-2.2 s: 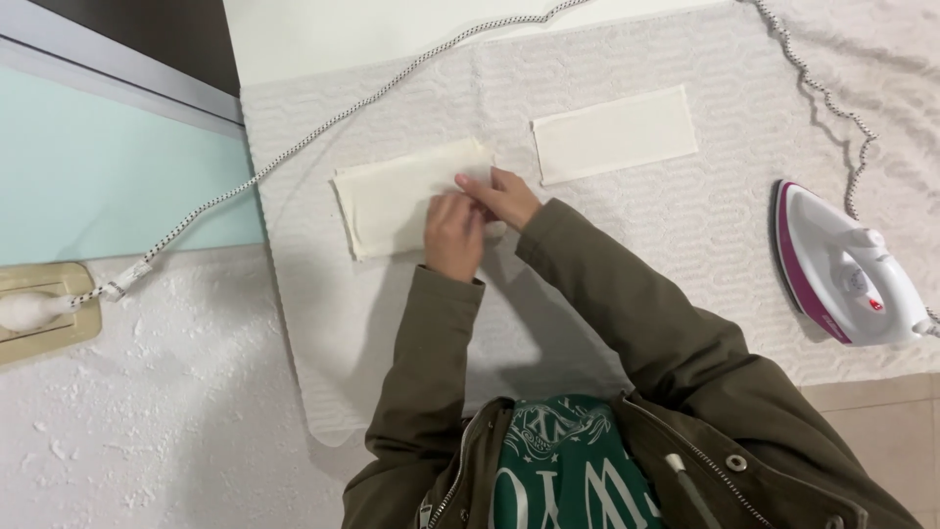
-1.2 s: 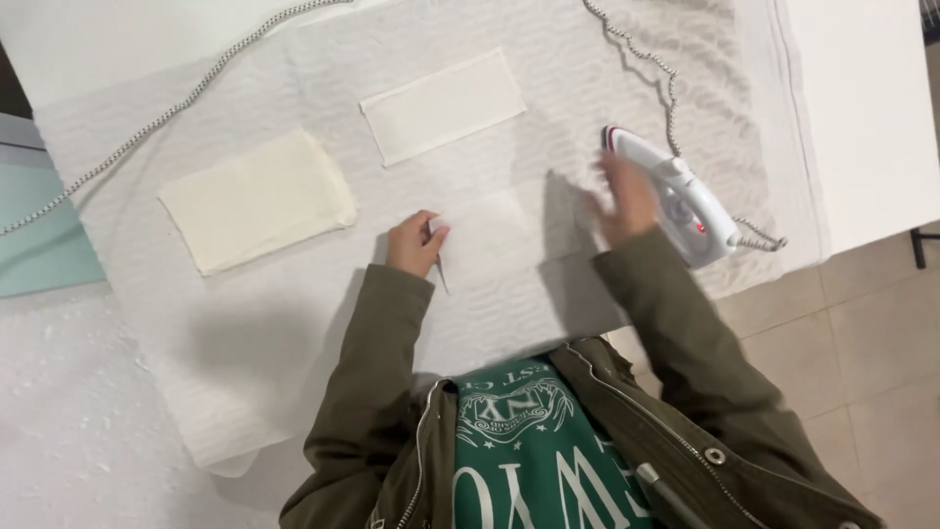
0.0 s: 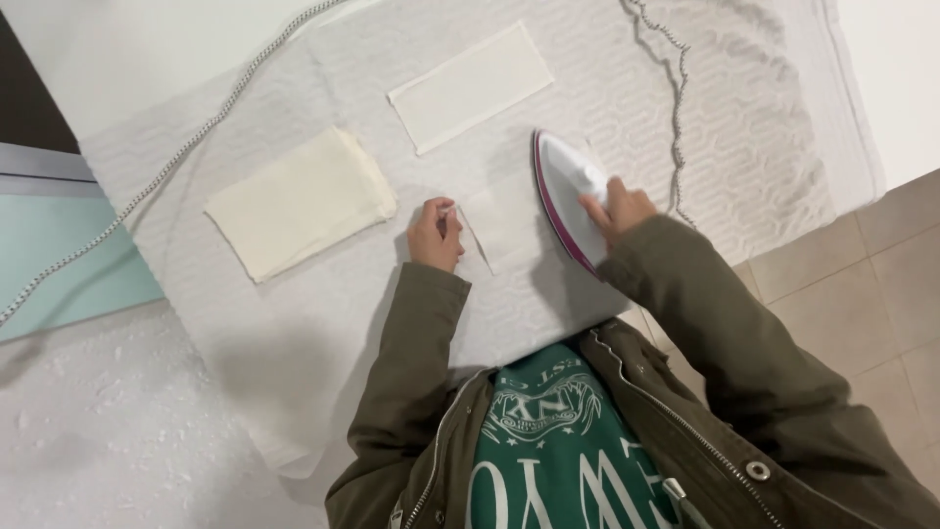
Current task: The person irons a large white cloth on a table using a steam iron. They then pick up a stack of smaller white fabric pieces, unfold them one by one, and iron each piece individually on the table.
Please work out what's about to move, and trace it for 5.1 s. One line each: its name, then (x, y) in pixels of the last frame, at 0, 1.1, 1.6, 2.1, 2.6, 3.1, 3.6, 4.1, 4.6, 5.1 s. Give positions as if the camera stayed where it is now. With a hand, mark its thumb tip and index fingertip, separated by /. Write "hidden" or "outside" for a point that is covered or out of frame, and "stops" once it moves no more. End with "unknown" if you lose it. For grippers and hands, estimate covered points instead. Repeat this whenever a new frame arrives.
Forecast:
white and magenta steam iron: (576, 198) (594, 202) (707, 129) (719, 137) (719, 137) (719, 137) (719, 137) (719, 137) (689, 148) (670, 144)
small white fabric piece: (511, 220) (511, 220) (511, 220) (530, 224) (539, 211) (541, 215) (542, 214) (542, 213) (549, 210) (552, 216)
left hand: (452, 214)/(452, 208) (472, 219)/(436, 193) (489, 220)/(472, 196) (478, 214)/(473, 204) (561, 179)/(558, 165) (562, 180)/(578, 167) stops
right hand: (582, 204)/(605, 210) (604, 205)/(624, 204) (676, 134)/(680, 103) (545, 198)/(529, 176) (589, 157)/(586, 151) (595, 164)/(590, 156) (600, 163)/(588, 152) (642, 154)/(622, 132) (691, 152)/(711, 125) (665, 172)/(682, 144)

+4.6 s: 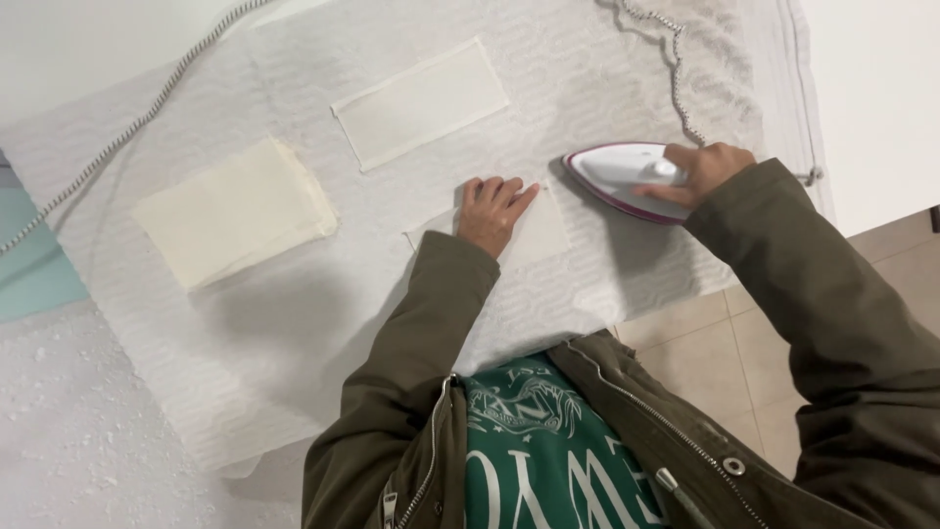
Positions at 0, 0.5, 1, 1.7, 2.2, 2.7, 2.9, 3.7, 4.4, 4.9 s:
white and magenta steam iron: (643, 181) (622, 176) (601, 166) (553, 175) (517, 182) (494, 196) (483, 197) (445, 213) (459, 201) (535, 187)
small white fabric piece: (499, 229) (502, 236) (499, 241) (490, 245) (498, 245) (498, 248) (495, 248) (495, 239) stops
left hand: (515, 201)/(534, 187) (513, 201)/(528, 186) (486, 212)/(498, 196) (434, 234)/(443, 218) (413, 239)/(410, 232) (403, 247)/(408, 235) (399, 248)/(402, 237) (417, 419)/(417, 375) outside (457, 268)/(424, 221)
right hand: (644, 185)/(670, 156) (615, 205)/(637, 175) (596, 194)/(610, 158) (552, 202)/(563, 163) (514, 211)/(526, 170) (491, 223)/(510, 186) (481, 228)/(501, 191) (442, 238)/(456, 201) (457, 223)/(477, 191) (526, 209)/(551, 178)

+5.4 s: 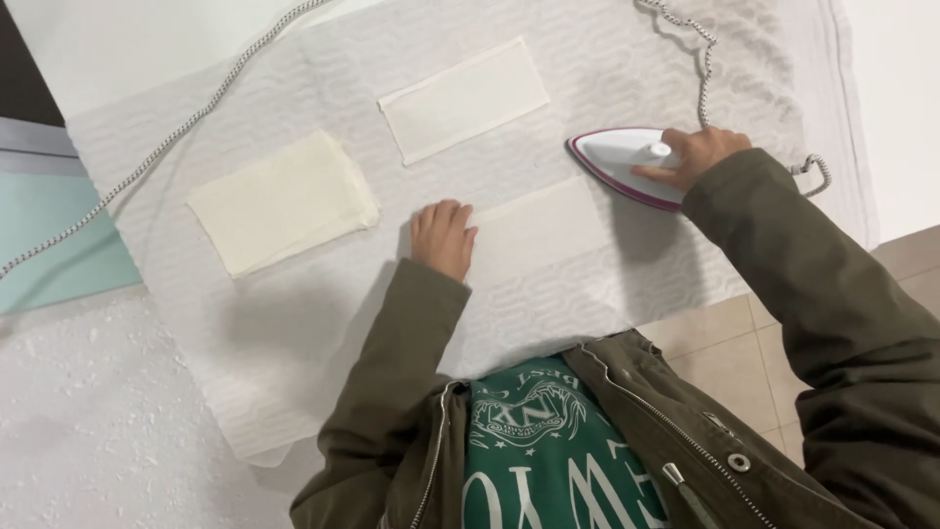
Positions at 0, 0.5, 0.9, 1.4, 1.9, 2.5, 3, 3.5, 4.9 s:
white and magenta steam iron: (646, 166) (675, 164) (675, 164) (675, 164) (675, 164) (675, 164) (675, 164) (675, 164) (663, 160)
small white fabric piece: (532, 231) (538, 228) (551, 230) (565, 236) (476, 239) (504, 228) (496, 242) (495, 237) (504, 238)
left hand: (478, 229)/(474, 204) (577, 183)/(574, 176) (577, 184)/(579, 173) (578, 214)/(581, 181) (461, 278)/(445, 247) (441, 233)/(433, 229) (432, 242)/(429, 241) (437, 236)/(427, 224) (529, 204)/(544, 193)
right hand: (633, 176)/(665, 145) (628, 222)/(648, 199) (580, 223)/(601, 190) (589, 247)/(586, 229) (484, 220)/(475, 198) (557, 185)/(553, 179) (554, 199)/(554, 194) (552, 185)/(553, 178) (659, 150)/(681, 125)

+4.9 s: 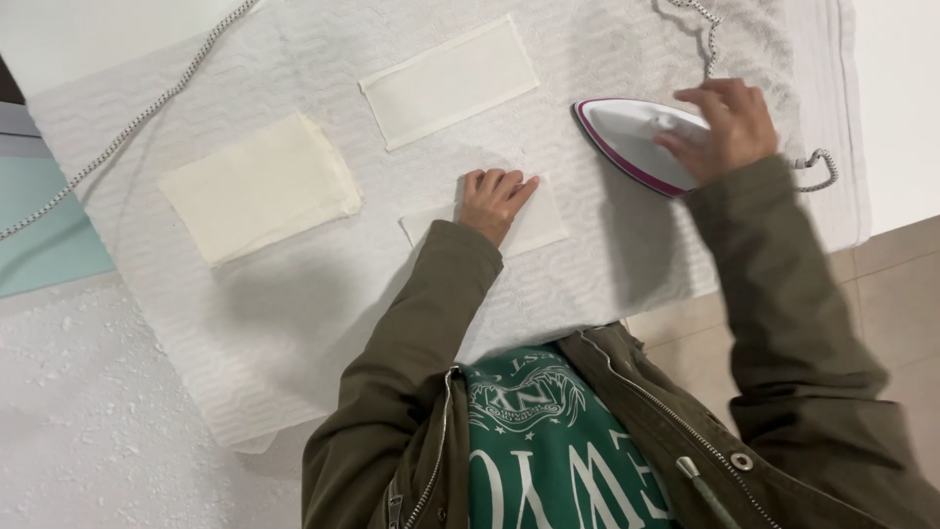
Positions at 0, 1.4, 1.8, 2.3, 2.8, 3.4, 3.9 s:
white and magenta steam iron: (658, 144) (588, 157) (558, 161) (535, 169) (504, 181) (457, 195) (462, 193)
small white fabric piece: (492, 223) (494, 227) (488, 232) (481, 241) (473, 251) (466, 248) (466, 248)
left hand: (518, 188)/(534, 178) (463, 212)/(475, 199) (445, 222)/(458, 206) (409, 231)/(414, 219) (397, 239)/(404, 228) (359, 249)/(355, 236) (367, 254)/(368, 236)
right hand: (654, 134)/(678, 108) (584, 188)/(599, 148) (556, 197)/(563, 150) (530, 202)/(539, 159) (498, 216)/(509, 171) (450, 230)/(463, 188) (452, 227)/(471, 188)

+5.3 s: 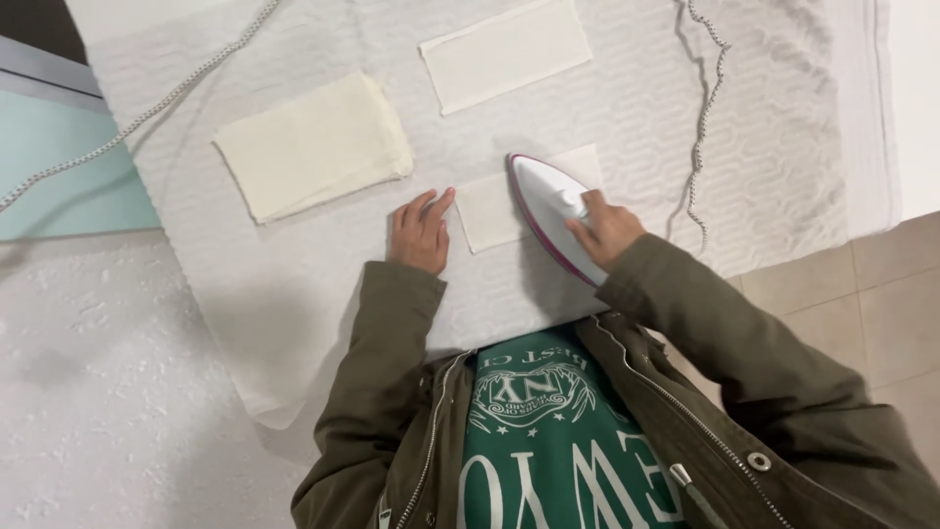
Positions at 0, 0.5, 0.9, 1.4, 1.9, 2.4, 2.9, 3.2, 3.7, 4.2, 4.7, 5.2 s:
white and magenta steam iron: (560, 215) (481, 219) (477, 209) (598, 192) (695, 139) (719, 156) stops
small white fabric piece: (521, 201) (521, 201) (521, 201) (521, 201) (521, 201) (531, 194) (506, 52) stops
left hand: (441, 224)/(452, 194) (408, 215)/(403, 181) (407, 219)/(406, 182) (456, 194)/(451, 173) (465, 194)/(453, 180) (469, 185)/(459, 167) (436, 51)/(427, 27) (385, 74)/(378, 50) (386, 171)/(376, 150) (354, 147)/(349, 142) (360, 138)/(355, 146) (331, 151)/(333, 142)
right hand: (570, 219)/(584, 202) (478, 222)/(496, 212) (478, 219)/(497, 213) (606, 191)/(624, 189) (675, 134)/(703, 92) (557, 186)/(545, 161) (550, 10)/outside (466, 78)/(454, 21) (440, 135)/(425, 84) (445, 159)/(431, 169) (430, 196)/(421, 199) (426, 180)/(413, 183)

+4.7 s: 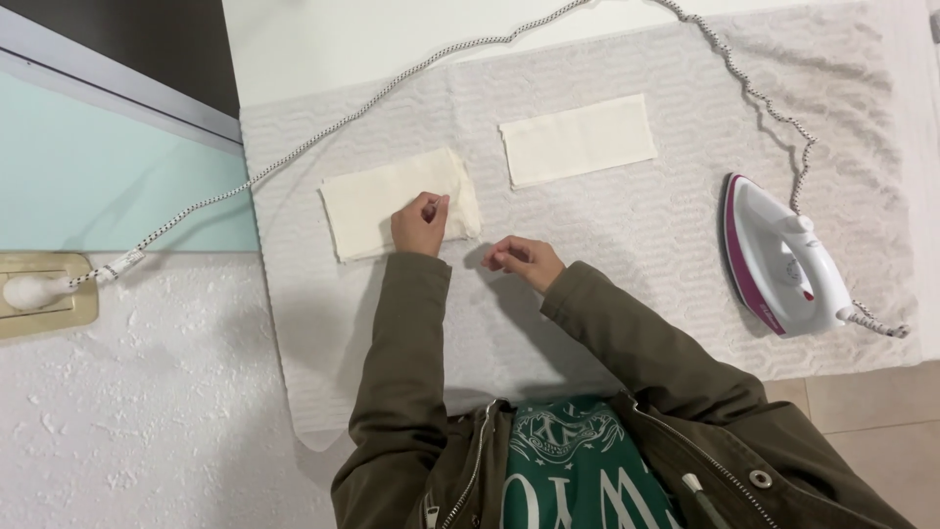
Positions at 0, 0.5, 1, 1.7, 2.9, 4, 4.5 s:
white and magenta steam iron: (783, 257) (783, 257) (783, 257) (762, 253) (597, 265) (566, 260) (687, 246)
small white fabric piece: (398, 203) (400, 202) (586, 255) (602, 249) stops
left hand: (446, 197)/(439, 202) (422, 206)/(424, 198) (538, 259)/(536, 239) (544, 236)/(533, 224) (493, 235)/(490, 213) (488, 235)/(489, 220) (538, 233)/(523, 211)
right hand: (498, 253)/(490, 255) (497, 240)/(485, 241) (636, 242)/(635, 245) (769, 250)/(795, 248) (601, 264)/(621, 261) (568, 265)/(589, 259) (699, 250)/(720, 252)

